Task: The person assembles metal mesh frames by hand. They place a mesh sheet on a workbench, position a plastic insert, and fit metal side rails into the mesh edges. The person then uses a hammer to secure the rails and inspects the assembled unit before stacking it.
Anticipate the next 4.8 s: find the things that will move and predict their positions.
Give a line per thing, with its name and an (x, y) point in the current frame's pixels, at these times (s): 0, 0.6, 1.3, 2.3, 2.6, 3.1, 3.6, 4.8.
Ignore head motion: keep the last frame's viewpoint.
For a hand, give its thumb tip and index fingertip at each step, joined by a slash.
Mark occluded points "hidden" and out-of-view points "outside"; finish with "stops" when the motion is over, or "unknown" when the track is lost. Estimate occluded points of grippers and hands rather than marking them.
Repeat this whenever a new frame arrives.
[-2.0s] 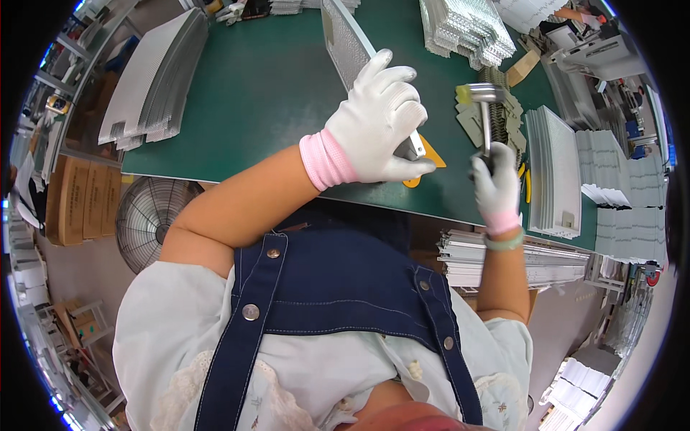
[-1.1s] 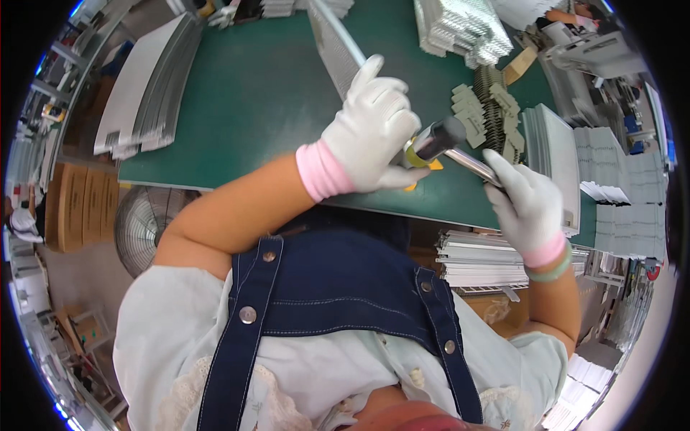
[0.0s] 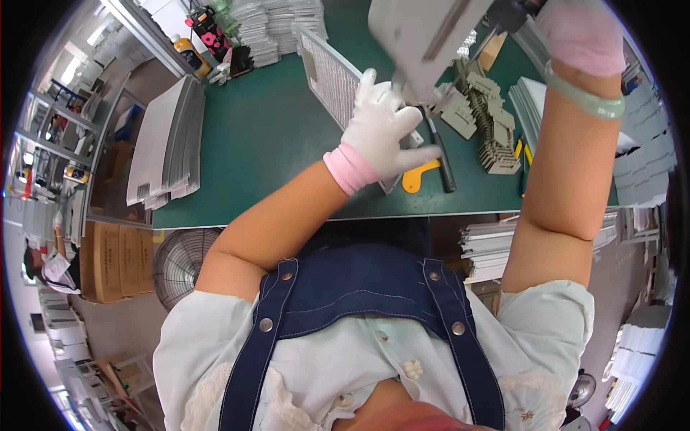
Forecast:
metal-framed mesh filter panel: (345, 102) (343, 104) (346, 108) (341, 103) (344, 103) (310, 149) (306, 177) (426, 243)
orange power driver with grey feeder: (453, 22) (477, 75) (441, 69) (416, 56) (419, 64) (515, 55) (519, 87) (444, 145)
left hand: (428, 157)/(422, 126) (430, 149)/(427, 122) (435, 155)/(437, 117) (430, 152)/(417, 126) (433, 158)/(424, 125) (372, 219)/(370, 199) (268, 127)/(250, 120) (386, 243)/(387, 232)

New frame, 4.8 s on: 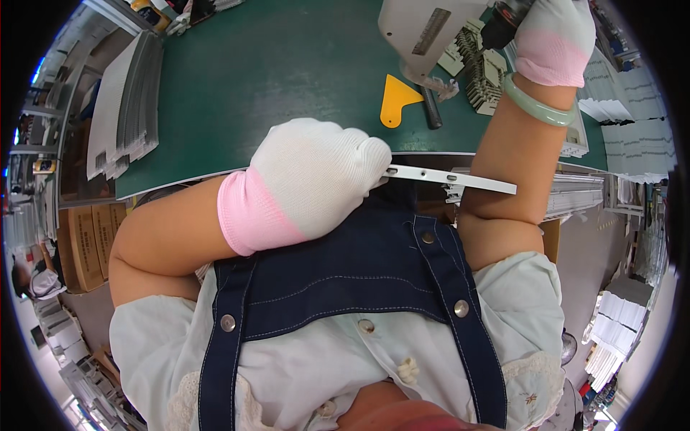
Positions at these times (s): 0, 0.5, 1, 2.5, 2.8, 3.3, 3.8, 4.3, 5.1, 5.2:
metal-framed mesh filter panel: (415, 176) (414, 138) (411, 144) (313, 117) (231, 55) (218, 45) (224, 42) (282, 90) (238, 59) (235, 41)
small mallet with black grip: (426, 95) (426, 95) (426, 95) (426, 95) (419, 70) outside outside (376, 24) outside outside
orange power driver with grey feeder: (453, 24) hidden hidden outside hidden hidden hidden hidden hidden hidden
left hand: (365, 177)/(367, 163) (380, 113)/(380, 89) (392, 114)/(382, 89) (233, 128)/(234, 112) (141, 148)/(141, 129) (193, 99)/(190, 85) (233, 97)/(225, 76) (290, 171)/(283, 125) (261, 150)/(223, 96) (263, 132)/(258, 95)

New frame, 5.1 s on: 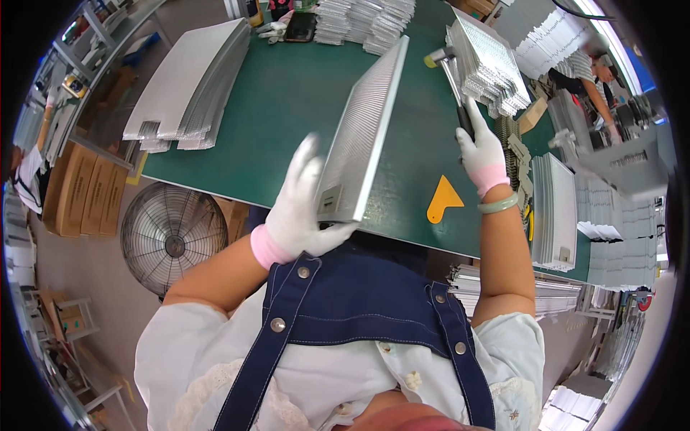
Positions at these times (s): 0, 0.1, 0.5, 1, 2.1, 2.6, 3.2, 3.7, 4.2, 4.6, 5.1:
metal-framed mesh filter panel: (364, 129) (376, 113) (368, 106) (369, 106) (365, 157) (358, 139) (560, 216) (561, 207) stops
small mallet with black grip: (459, 102) (449, 88) (437, 51) (453, 38) (448, 140) stops
fine notched mesh sheet: (181, 78) (181, 78) (181, 78) (181, 78) (181, 78) (181, 78) (181, 78) (181, 78) (181, 78) (186, 76) (196, 69)
left hand: (344, 216)/(347, 161) (360, 205)/(380, 179) (356, 201)/(372, 201) (362, 201)/(377, 200) (330, 196)/(326, 166) (335, 155)/(353, 166) (408, 241)/(411, 222) (401, 230)/(387, 205) (204, 115)/(193, 101) (129, 136)/(119, 128) (142, 118)/(130, 108)
right hand: (459, 133)/(467, 102) (455, 116)/(458, 83) (448, 72)/(446, 44) (447, 69)/(446, 40) (454, 146)/(461, 136) (467, 198)/(449, 186) (574, 260)/(571, 257) (578, 256)/(575, 262) (408, 233)/(420, 209) (412, 220)/(424, 197) (416, 230)/(427, 206)

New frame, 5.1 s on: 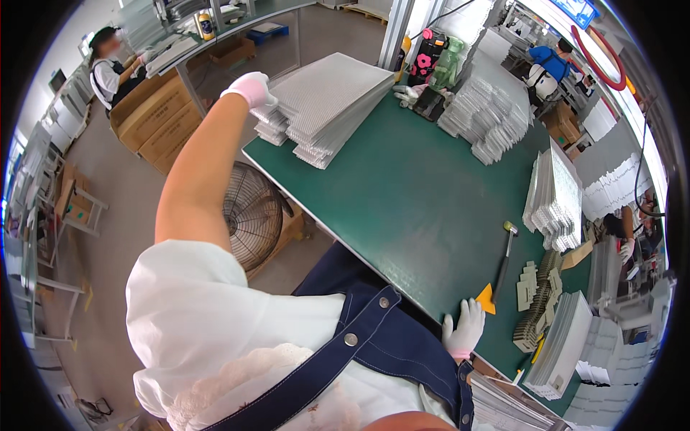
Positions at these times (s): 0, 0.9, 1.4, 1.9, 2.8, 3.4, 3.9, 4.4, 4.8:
fine notched mesh sheet: (329, 88) (438, 236) stops
coarse notched mesh sheet: (501, 92) (501, 92) (498, 80) (505, 64) (511, 53) (516, 27) (493, 119) (471, 201) (452, 230)
left hand: (272, 102)/(264, 85) (440, 194)/(426, 178) (482, 73)/(465, 65) (489, 36)/(487, 33) (488, 39)/(490, 39) (491, 17)/(497, 15) (459, 107)/(457, 90) (435, 190)/(421, 177) (425, 231)/(407, 212)
right hand: (448, 318)/(466, 302) (460, 269)/(467, 255) (515, 115)/(521, 115) (519, 120)/(521, 120) (534, 101)/(537, 100) (494, 103)/(502, 97) (552, 141)/(530, 133) (496, 240)/(508, 243) (464, 267)/(488, 265)

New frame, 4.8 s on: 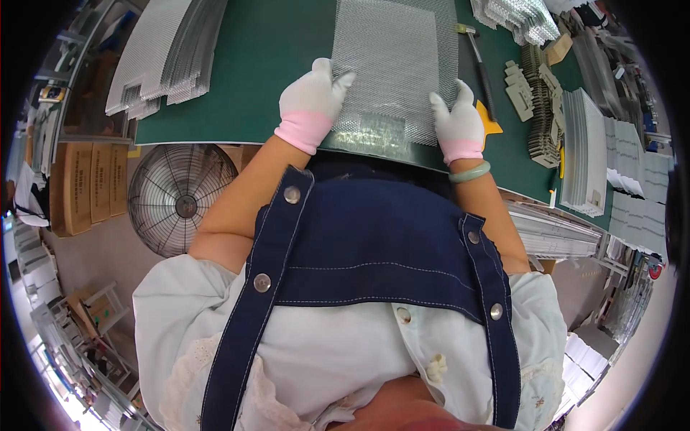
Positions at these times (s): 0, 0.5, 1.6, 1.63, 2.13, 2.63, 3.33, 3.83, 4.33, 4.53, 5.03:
coarse notched mesh sheet: (394, 59) (385, 70) (385, 72) (385, 72) (385, 70) (385, 70) (385, 70) (385, 70) hidden hidden hidden
shiny notched mesh sheet: (520, 9) (520, 9) (520, 9) (520, 9) (520, 9) outside hidden outside (389, 61) (388, 68) (384, 72)
left hand: (356, 76)/(324, 68) (350, 84)/(324, 80) (346, 85)/(344, 58) (346, 85)/(343, 59) (360, 85)/(337, 70) (361, 82)/(338, 75) (351, 88)/(345, 67) outside (356, 71)/(317, 50) (356, 76)/(322, 56) (354, 76)/(324, 72)
right hand: (431, 94)/(460, 81) (419, 101)/(446, 92) (421, 105)/(428, 78) (422, 105)/(427, 78) (474, 2)/(479, 5) outside unknown

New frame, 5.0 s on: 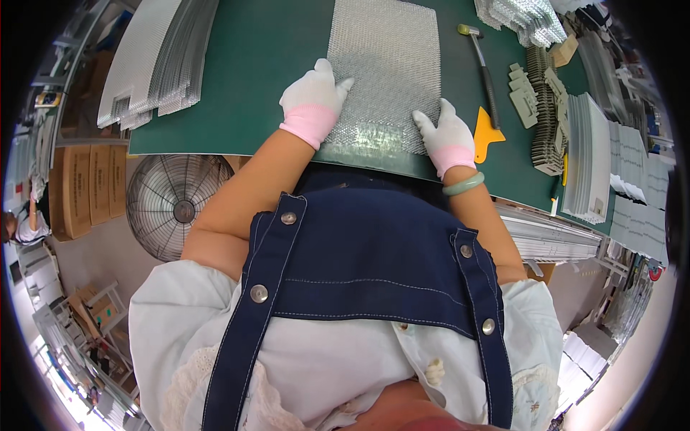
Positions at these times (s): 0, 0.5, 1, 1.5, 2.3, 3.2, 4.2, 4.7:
fine notched mesh sheet: hidden hidden hidden (383, 77) (383, 86) (383, 95) (381, 91) (391, 90)
coarse notched mesh sheet: hidden hidden hidden (384, 78) (383, 88) (382, 97) (381, 93) (390, 92)
shiny notched mesh sheet: (384, 73) (387, 77) (383, 73) (384, 79) (383, 92) (381, 103) (381, 98) (390, 97)
grey-green plastic insert: (521, 85) (521, 85) (521, 85) (521, 85) (527, 103) (379, 175) (377, 172) (380, 169)
left hand: (351, 82)/(320, 77) (355, 83)/(322, 72) (348, 105)/(333, 65) (361, 160)/(350, 129) (342, 146)/(353, 160) (347, 158)/(358, 159) (356, 172)/(362, 179) (365, 169)/(365, 175)
right hand: (417, 113)/(445, 103) (418, 119)/(450, 107) (407, 126)/(426, 97) (376, 176)/(409, 138) (534, 116)/(538, 107) (383, 177)/(375, 173) (414, 172)/(404, 169) (411, 174)/(406, 172)

